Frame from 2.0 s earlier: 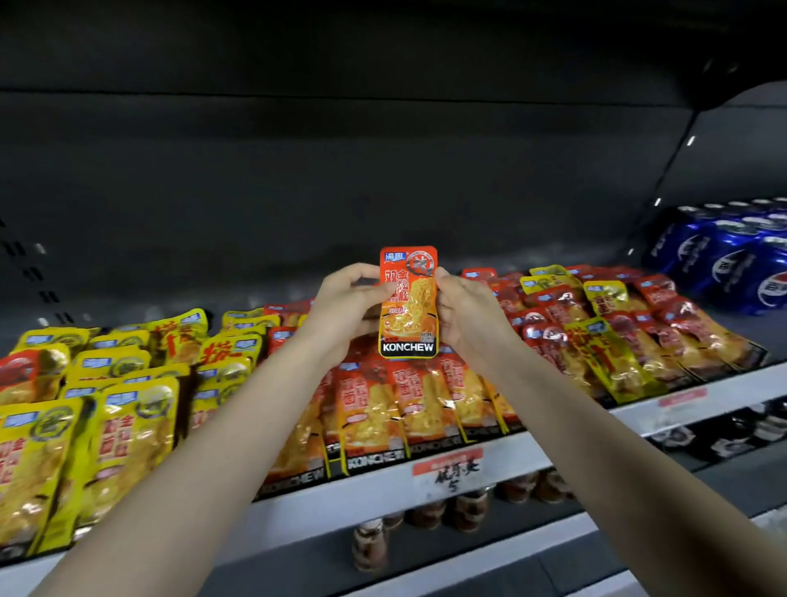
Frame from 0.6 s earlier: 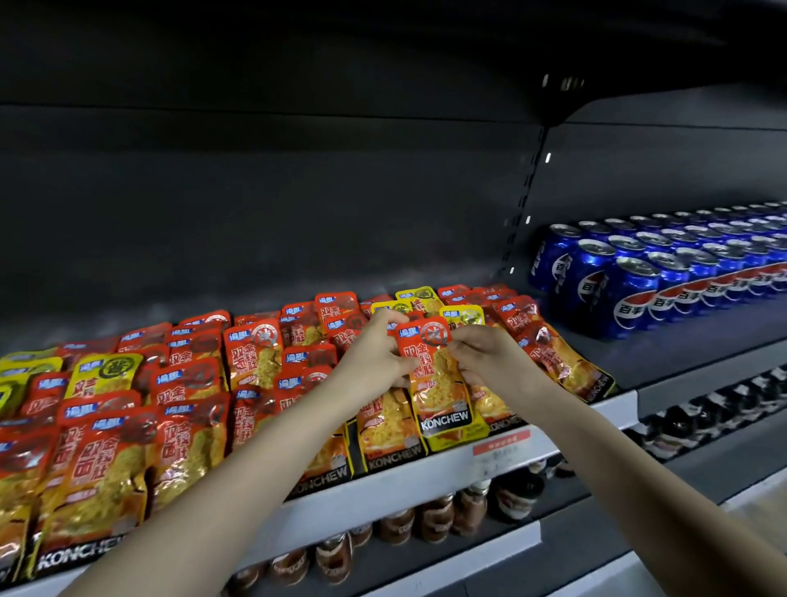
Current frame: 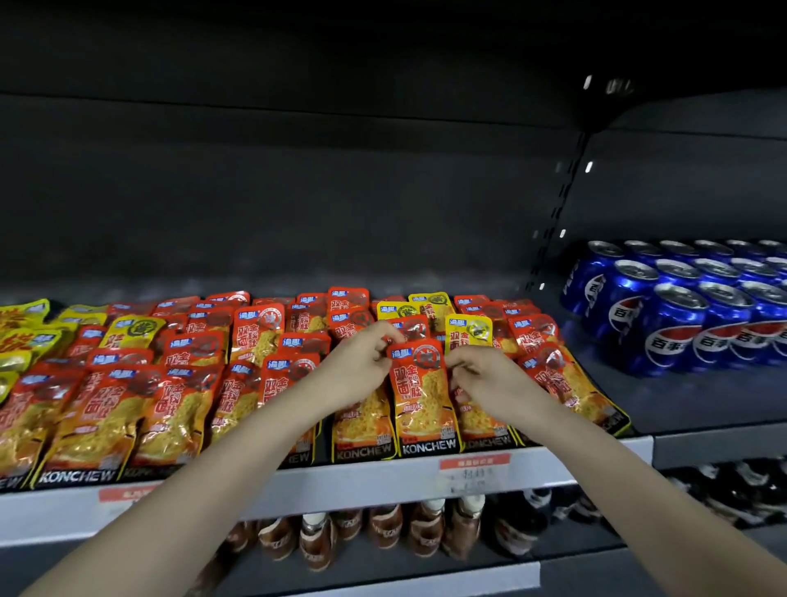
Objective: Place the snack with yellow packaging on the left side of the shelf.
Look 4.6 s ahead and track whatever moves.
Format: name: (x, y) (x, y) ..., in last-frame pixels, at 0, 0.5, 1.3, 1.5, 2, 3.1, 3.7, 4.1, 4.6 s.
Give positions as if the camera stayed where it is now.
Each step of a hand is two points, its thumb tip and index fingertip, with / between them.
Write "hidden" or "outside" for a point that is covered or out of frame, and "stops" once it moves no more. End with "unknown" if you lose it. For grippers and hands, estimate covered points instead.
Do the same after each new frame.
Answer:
yellow tofu snack packet: hidden hidden (442, 357) (427, 335) (437, 284) (331, 340) outside outside outside
left hand: (390, 358)/(410, 342) (388, 345)/(409, 342) (393, 335)/(405, 313) (399, 336)/(399, 306) (407, 333)/(411, 315) (324, 338)/(335, 329) (84, 333)/(98, 327) outside outside
right hand: (454, 365)/(435, 368) (446, 355)/(435, 347) (441, 324)/(436, 326) (449, 300)/(444, 300) (476, 252)/(474, 250) (357, 296)/(343, 306) (130, 296)/(119, 305) (17, 305)/(1, 312) outside

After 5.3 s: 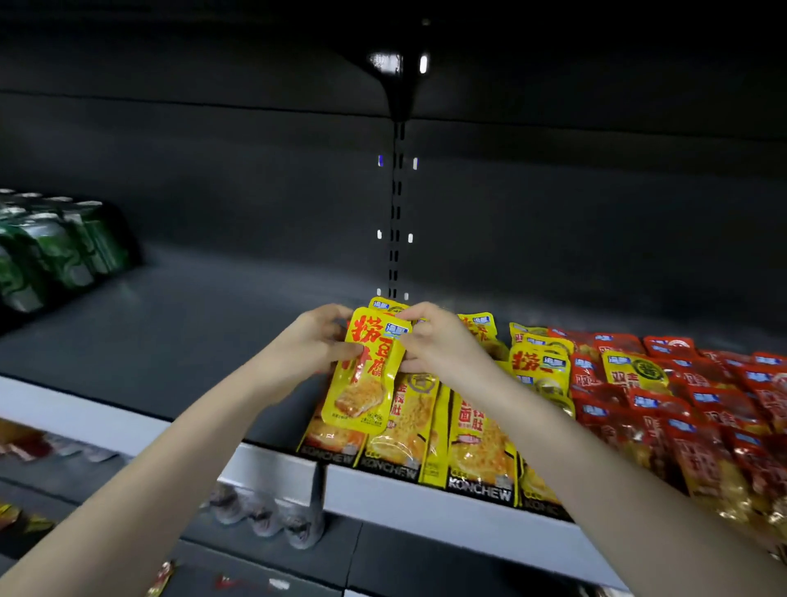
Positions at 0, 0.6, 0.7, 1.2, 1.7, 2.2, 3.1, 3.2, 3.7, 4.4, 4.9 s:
yellow tofu snack packet: (368, 369) (342, 400) (341, 403) (338, 405) (338, 398) (336, 403) (346, 401) stops
red KONCHEW snack packet: (328, 431) hidden hidden hidden (331, 354) (355, 302) (451, 324) (473, 330) (605, 388) (632, 451) (624, 461)
left hand: (363, 348)/(369, 326) (345, 365)/(347, 353) (343, 368)/(345, 356) (339, 340)/(350, 361) (338, 308)/(357, 321) (334, 282)/(342, 260) (448, 308)/(438, 268) (470, 314)/(459, 281) (595, 372)/(579, 317) (617, 425)/(608, 370) (608, 399)/(602, 380)
right hand: (403, 337)/(393, 322) (384, 348)/(377, 346) (383, 350)/(376, 352) (384, 351)/(377, 351) (390, 344)/(384, 353) (386, 345)/(377, 350) (470, 312)/(454, 319) (494, 321)/(476, 327) (628, 372)/(614, 366) (648, 426)/(640, 370) (654, 406)/(626, 388)

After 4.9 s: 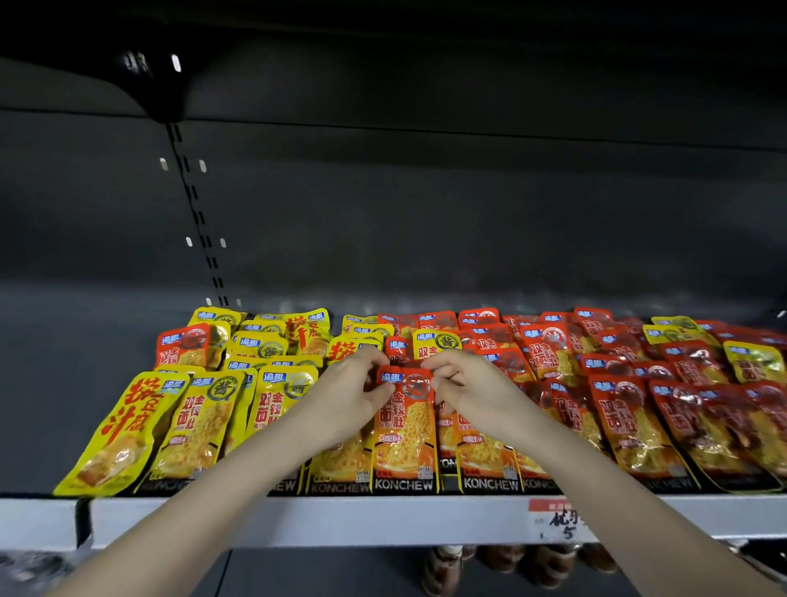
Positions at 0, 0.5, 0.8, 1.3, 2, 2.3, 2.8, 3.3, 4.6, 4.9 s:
yellow KONCHEW snack packet: (437, 343) (430, 346) (439, 345) (441, 320) (374, 275) (356, 290) (362, 288) (366, 305) (275, 297) (271, 307)
left hand: (395, 376)/(394, 359) (399, 340)/(406, 339) (413, 337)/(414, 339) (409, 307)/(414, 291) (338, 262)/(352, 245) (332, 276)/(345, 262) (337, 274)/(351, 262) (339, 291)/(349, 285) (244, 282)/(260, 272) (234, 293)/(252, 288)
right hand: (434, 375)/(416, 363) (460, 340)/(447, 338) (448, 339)/(459, 347) (451, 308)/(452, 302) (393, 256)/(390, 255) (373, 265)/(370, 264) (380, 265)/(377, 263) (377, 284)/(375, 283) (291, 279)/(291, 275) (283, 292)/(285, 292)

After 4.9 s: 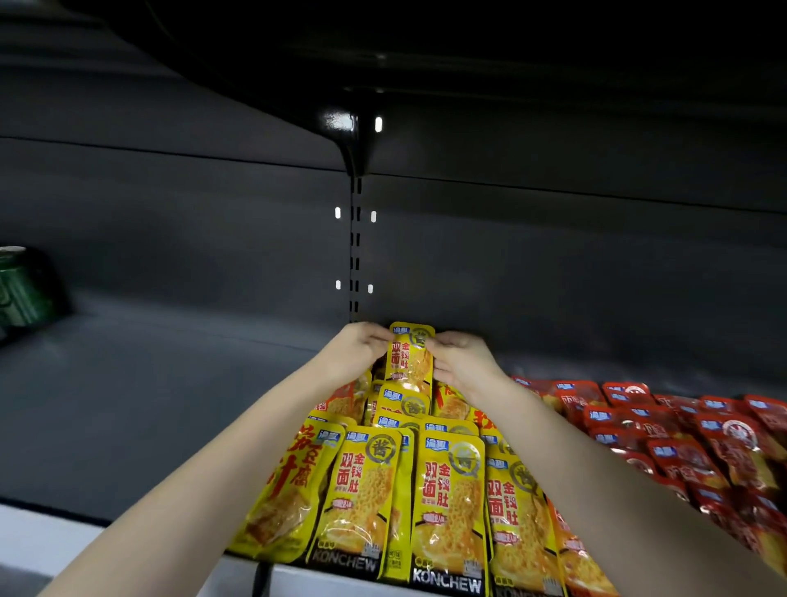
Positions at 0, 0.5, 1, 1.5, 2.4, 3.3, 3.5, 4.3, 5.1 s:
left hand: (381, 341)/(394, 336) (381, 358)/(385, 339) (391, 367)/(386, 357) (390, 369)/(387, 377) (394, 351)/(390, 341) (386, 360)/(393, 365) (384, 351)/(393, 358) (382, 347)/(400, 355) (384, 348)/(396, 345)
right hand: (422, 343)/(421, 342) (418, 365)/(418, 372) (418, 370)/(430, 380) (421, 389)/(420, 383) (450, 362)/(433, 357) (433, 364)/(421, 365) (433, 361)/(417, 363) (431, 357)/(415, 355) (441, 358)/(424, 364)

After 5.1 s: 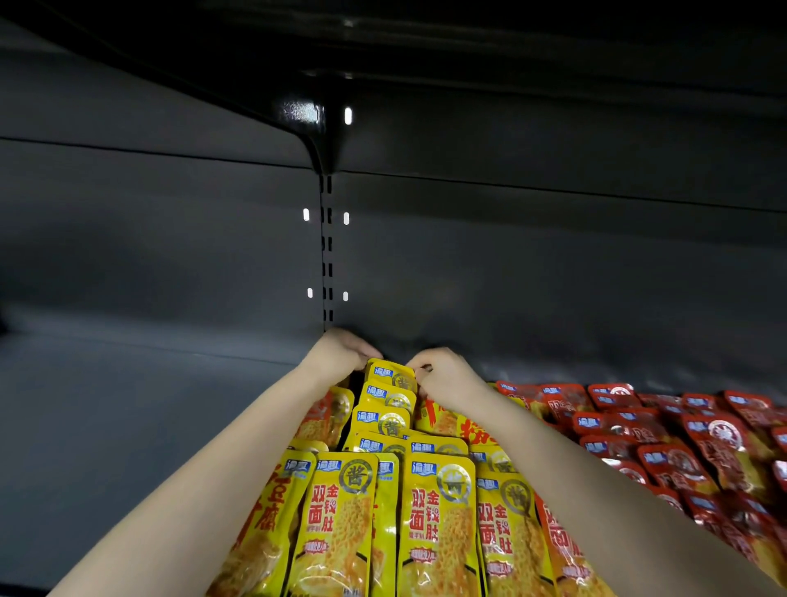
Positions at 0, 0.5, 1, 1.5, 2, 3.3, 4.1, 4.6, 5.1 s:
red KONCHEW snack packet: (321, 418) (321, 418) (321, 418) (321, 418) (321, 418) (371, 347) (609, 409) (721, 415) (744, 430)
left hand: (362, 359)/(374, 354) (355, 352)/(372, 353) (310, 353)/(326, 355) (312, 370)/(305, 370) (310, 365)/(306, 365) (363, 287)/(365, 281) (633, 380)/(632, 375) (739, 398)/(730, 382) (766, 419)/(752, 398)
right hand: (423, 367)/(405, 373) (411, 368)/(398, 361) (428, 362)/(409, 363) (358, 369)/(348, 375) (336, 375)/(349, 392) (396, 317)/(385, 317) (645, 382)/(619, 384) (763, 393)/(739, 388) outside/(776, 411)

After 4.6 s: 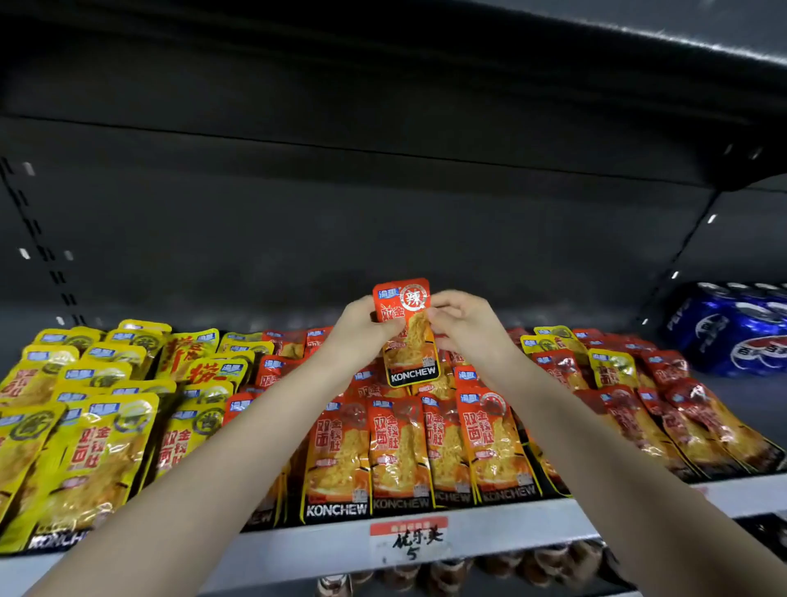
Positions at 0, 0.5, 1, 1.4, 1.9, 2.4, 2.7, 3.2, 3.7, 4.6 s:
red KONCHEW snack packet: (407, 332) (427, 343) (429, 348) (433, 356) (434, 363) (433, 372) (430, 357) (428, 351) (431, 352) (421, 354)
left hand: (405, 315)/(407, 304) (428, 331)/(427, 316) (425, 339)/(427, 322) (431, 349)/(430, 332) (423, 345)/(428, 328) (416, 361)/(425, 354) (409, 344)/(416, 335) (409, 345)/(416, 334) (406, 339)/(416, 334) (395, 334)/(411, 324)
right hand: (427, 309)/(416, 309) (451, 324)/(443, 324) (448, 326)/(441, 326) (451, 339)/(446, 342) (445, 337)/(430, 323) (441, 355)/(430, 360) (442, 352)/(430, 349) (421, 389)/(423, 388) (440, 329)/(426, 329) (428, 337)/(422, 339)

